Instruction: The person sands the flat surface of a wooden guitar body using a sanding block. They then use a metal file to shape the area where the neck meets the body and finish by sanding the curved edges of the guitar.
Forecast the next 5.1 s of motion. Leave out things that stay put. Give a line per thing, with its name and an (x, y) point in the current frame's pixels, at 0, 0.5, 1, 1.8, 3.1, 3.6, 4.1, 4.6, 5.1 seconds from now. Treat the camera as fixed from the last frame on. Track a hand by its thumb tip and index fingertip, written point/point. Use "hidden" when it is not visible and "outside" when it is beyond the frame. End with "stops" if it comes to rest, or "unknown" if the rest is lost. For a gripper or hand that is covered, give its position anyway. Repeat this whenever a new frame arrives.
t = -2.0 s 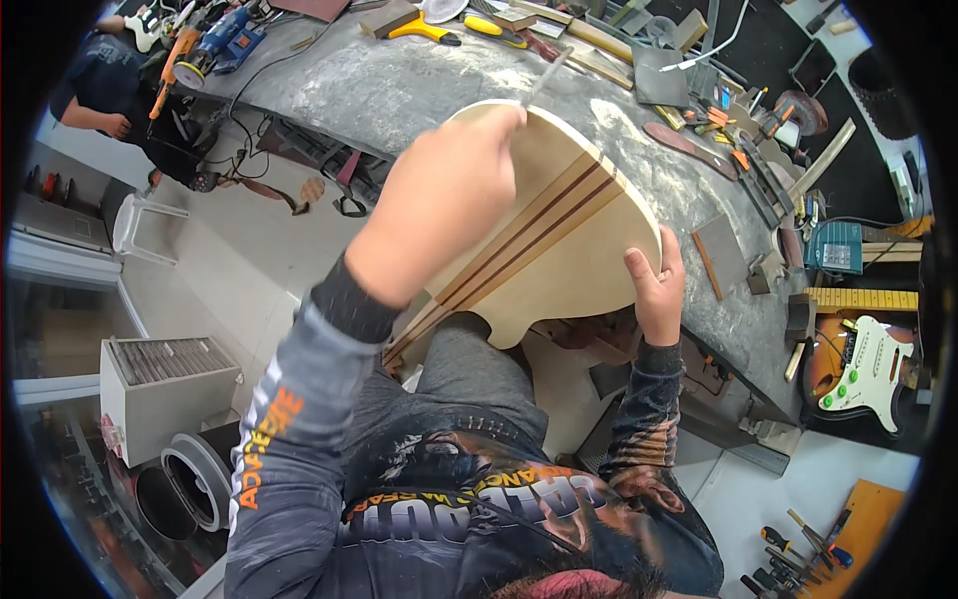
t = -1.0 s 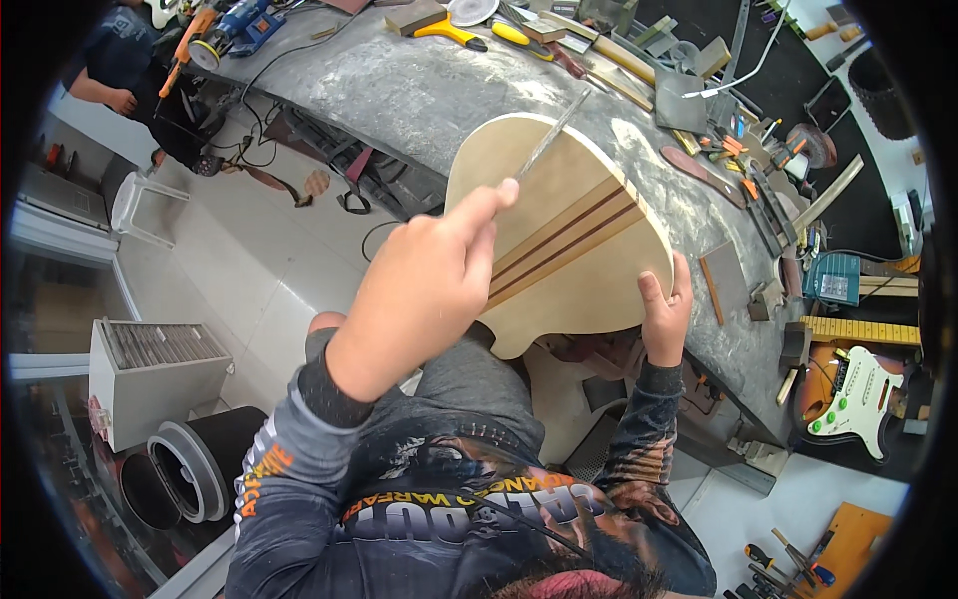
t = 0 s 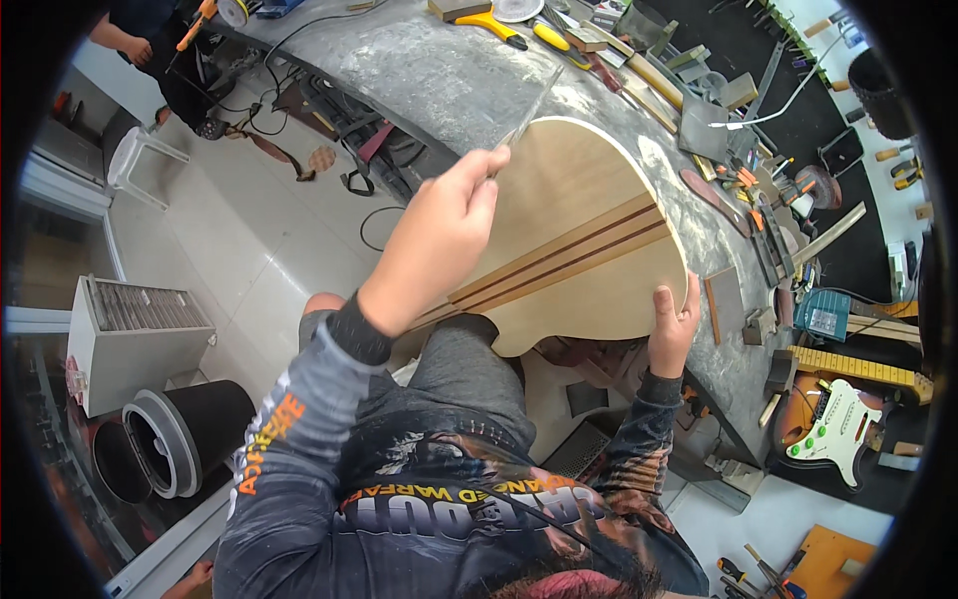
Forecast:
metal file with wooden handle: (524, 120) (524, 149) (602, 221) (566, 168) (493, 167) (507, 158) (587, 200) (640, 265) (650, 288)
left hand: (487, 188)/(498, 163) (483, 233)/(496, 203) (537, 286)/(578, 246) (521, 238)/(541, 207) (459, 219)/(480, 189) (470, 221)/(494, 189) (548, 264)/(567, 228) (561, 321)/(591, 290) (576, 344)/(620, 314)
right hand: (661, 283)/(670, 264) (663, 283)/(671, 267) (648, 280)/(657, 263) (649, 283)/(655, 264) (654, 284)/(660, 262) (650, 282)/(657, 263) (648, 280)/(655, 261) (643, 279)/(652, 259) (711, 249)/(686, 245)

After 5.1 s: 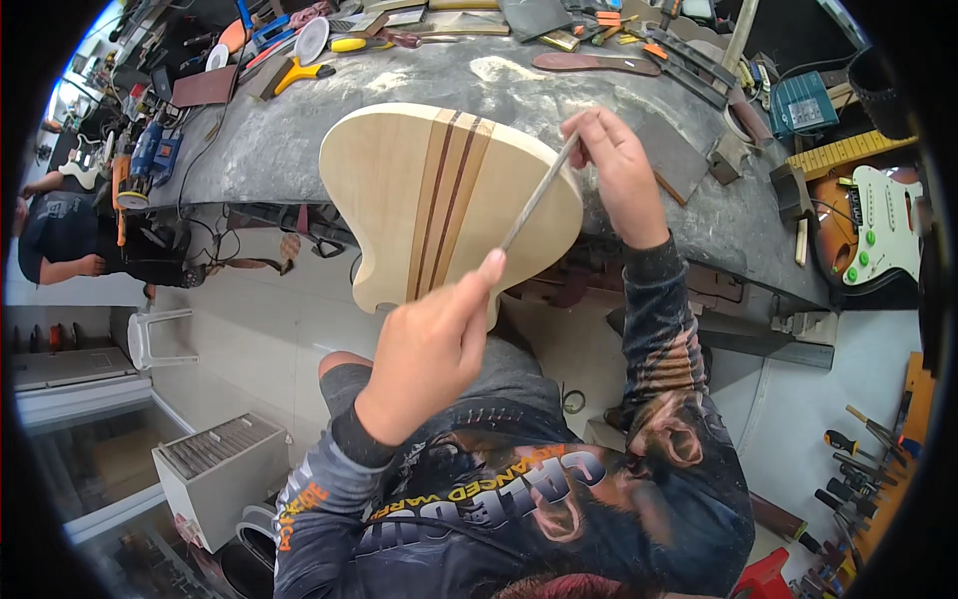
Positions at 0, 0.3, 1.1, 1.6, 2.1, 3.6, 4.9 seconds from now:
metal file with wooden handle: (533, 202) (533, 178) (541, 213) (527, 180) (482, 141) (383, 98) (306, 173)
left hand: (478, 303)/(499, 251) (473, 282)/(498, 235) (476, 321)/(506, 267) (474, 288)/(493, 230) (457, 259)/(472, 202) (373, 197)/(382, 156) (340, 254)/(349, 211)
right hand: (589, 116)/(566, 131) (578, 97)/(560, 116) (591, 128)/(574, 150) (568, 95)/(552, 114) (526, 63)/(521, 84) (436, 36)/(440, 55) (398, 67)/(437, 73)

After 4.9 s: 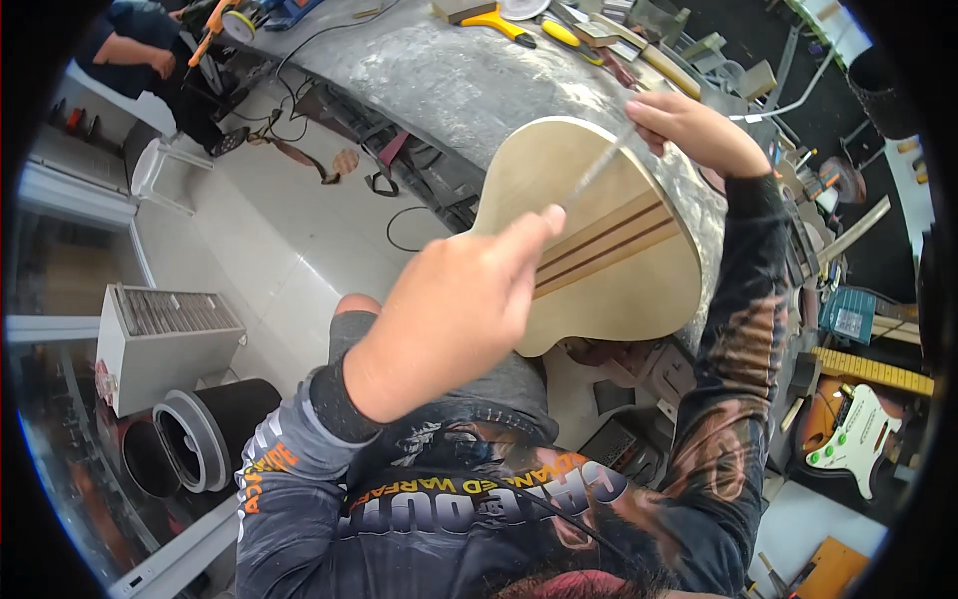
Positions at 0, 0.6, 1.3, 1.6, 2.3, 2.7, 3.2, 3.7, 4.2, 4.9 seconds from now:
unfinished wooden guitar with dark center stripes: (591, 247) (591, 247) (591, 247) (591, 247) (591, 247) (594, 241) (580, 235) (592, 250) (580, 243) (569, 235)
metal file with wooden handle: (590, 174) (561, 162) (520, 139) (523, 165) (512, 100) (805, 216) (788, 255) stops
flat sanding block with orange edge: (770, 318) (770, 318) (770, 318) (770, 318) (770, 318) (770, 318) (770, 318) (750, 265) (586, 103) (683, 285)
left hand: (520, 247)/(548, 212) (496, 243)/(515, 204) (477, 214)/(489, 186) (474, 242)/(489, 213) (492, 202)/(492, 158) (581, 325)/(630, 298) (551, 318)/(581, 303) (629, 313)/(653, 253) (580, 123)/(581, 56) (676, 309)/(707, 289)
right hand: (620, 101)/(640, 129) (583, 82)/(613, 103) (551, 75)/(562, 86) (551, 88)/(549, 90) (565, 40)/(555, 52) (793, 243)/(780, 244) (760, 267)/(772, 254) (765, 272)/(764, 278) (664, 284)/(694, 258) (646, 294)/(670, 264)

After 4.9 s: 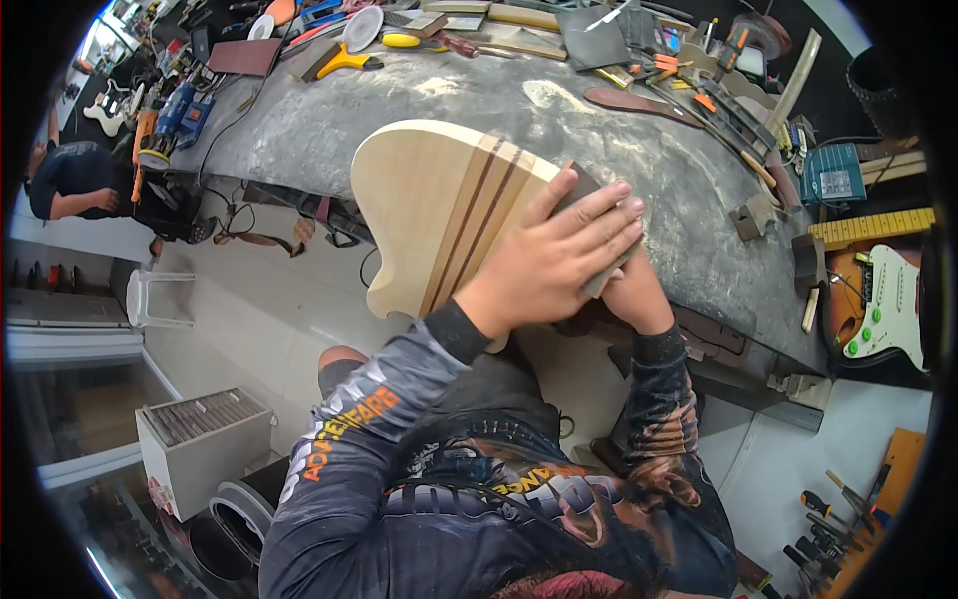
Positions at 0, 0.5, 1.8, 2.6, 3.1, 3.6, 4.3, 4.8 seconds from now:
unfinished wooden guitar with dark center stripes: (472, 225) (491, 242) (503, 256) (474, 219) (472, 227) (481, 233) (506, 243) (478, 225)
flat sanding block with orange edge: (593, 225) (517, 156) (468, 144) (391, 137) (402, 141) (492, 151) (493, 149) (569, 188)
left hand: (600, 253)/(626, 217) (541, 210)/(557, 171) (510, 162)/(505, 146) (406, 128)/(409, 107) (421, 134)/(412, 107) (522, 176)/(523, 145) (529, 190)/(535, 145) (569, 216)/(584, 177)
right hand: (564, 250)/(585, 207) (571, 258)/(586, 217) (579, 244)/(592, 198) (523, 202)/(500, 150) (528, 200)/(513, 151) (549, 229)/(572, 196) (578, 233)/(592, 206) (587, 228)/(597, 201)

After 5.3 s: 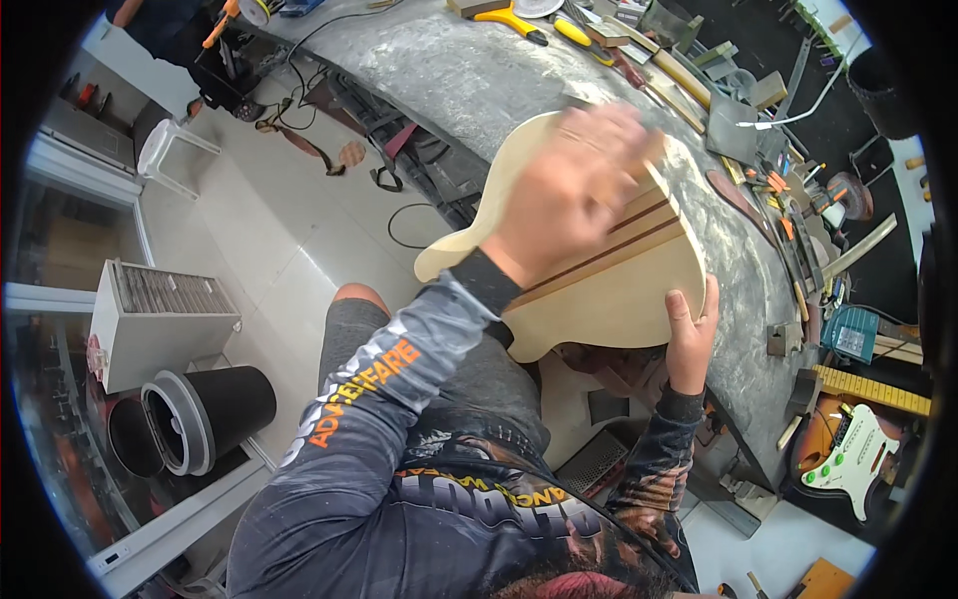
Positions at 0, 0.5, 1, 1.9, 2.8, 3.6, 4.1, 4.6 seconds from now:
unfinished wooden guitar with dark center stripes: (584, 255) (585, 245) (572, 236) (573, 268) (578, 249) (569, 246) (597, 249) (594, 220)
flat sanding block with orange edge: (617, 142) (537, 108) (687, 260) (658, 197) (676, 234) (513, 33) (537, 50) (537, 50)
left hand: (623, 174)/(629, 129) (559, 122)/(547, 87) (677, 287)/(714, 261) (658, 250)/(692, 237) (669, 265)/(697, 254) outside (450, 311)/(434, 278) (457, 288)/(461, 257)
right hand: (671, 286)/(680, 275) (665, 284)/(676, 269) (664, 283)/(687, 266) (645, 296)/(663, 284) (655, 309)/(674, 294) (667, 306)/(676, 291) (692, 316)/(703, 291) (739, 275)/(734, 256)

